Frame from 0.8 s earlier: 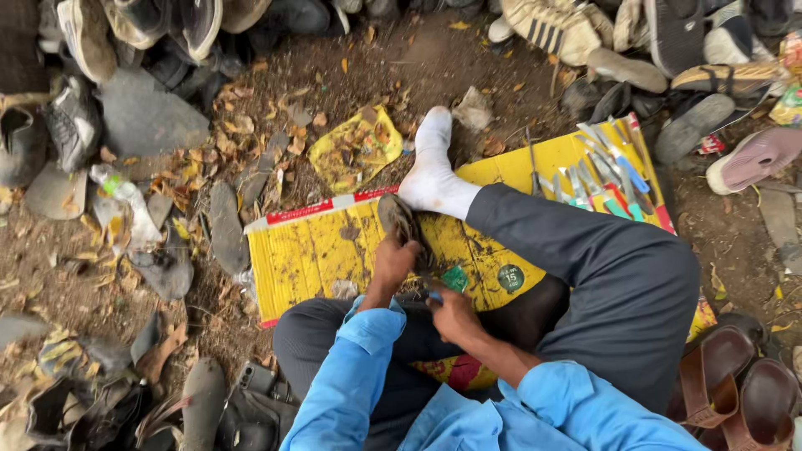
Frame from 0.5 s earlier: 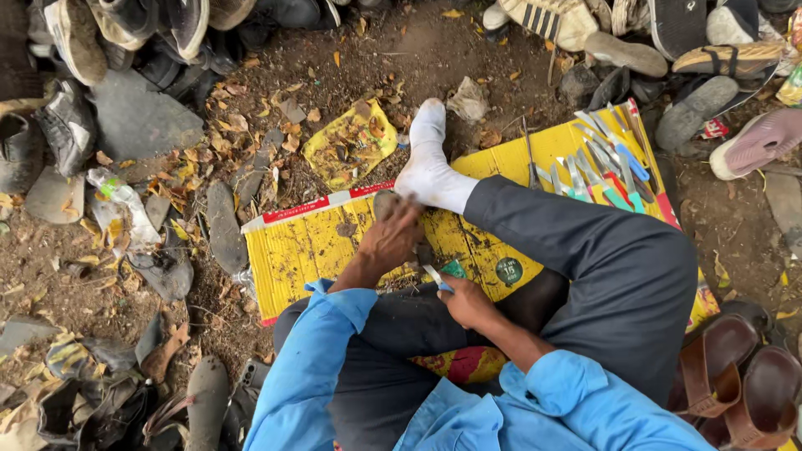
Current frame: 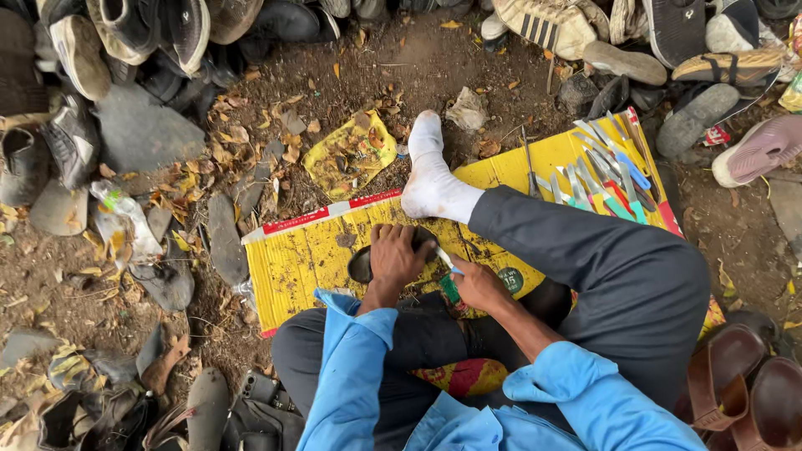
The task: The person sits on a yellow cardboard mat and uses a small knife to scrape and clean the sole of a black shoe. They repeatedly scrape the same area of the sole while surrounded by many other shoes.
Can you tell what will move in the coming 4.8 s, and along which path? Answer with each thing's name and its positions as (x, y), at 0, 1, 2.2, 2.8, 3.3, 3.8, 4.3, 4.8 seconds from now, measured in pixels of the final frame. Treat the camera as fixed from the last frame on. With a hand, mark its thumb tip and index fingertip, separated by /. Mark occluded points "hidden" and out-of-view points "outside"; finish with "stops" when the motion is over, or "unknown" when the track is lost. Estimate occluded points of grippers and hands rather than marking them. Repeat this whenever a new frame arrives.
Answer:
black shoe: (393, 254) (386, 252) (397, 247) (395, 242) (396, 247) (395, 245) (402, 239) (406, 240)
small knife with blue handle: (451, 264) (434, 252) (417, 251) (418, 271) (414, 270) (420, 295) (438, 268) (440, 287)
left hand: (432, 241)/(412, 232) (411, 217)/(398, 225) (392, 218)/(380, 229) (388, 215)/(379, 229) (388, 216)/(380, 228) (400, 234)/(380, 240) (397, 224)/(384, 230) (401, 222)/(384, 232)
right hand: (452, 275)/(450, 254) (434, 265)/(432, 246) (424, 263)/(419, 248) (424, 285)/(421, 271) (422, 282)/(414, 262) (431, 307)/(426, 291) (444, 279)/(441, 265) (444, 300)/(441, 282)

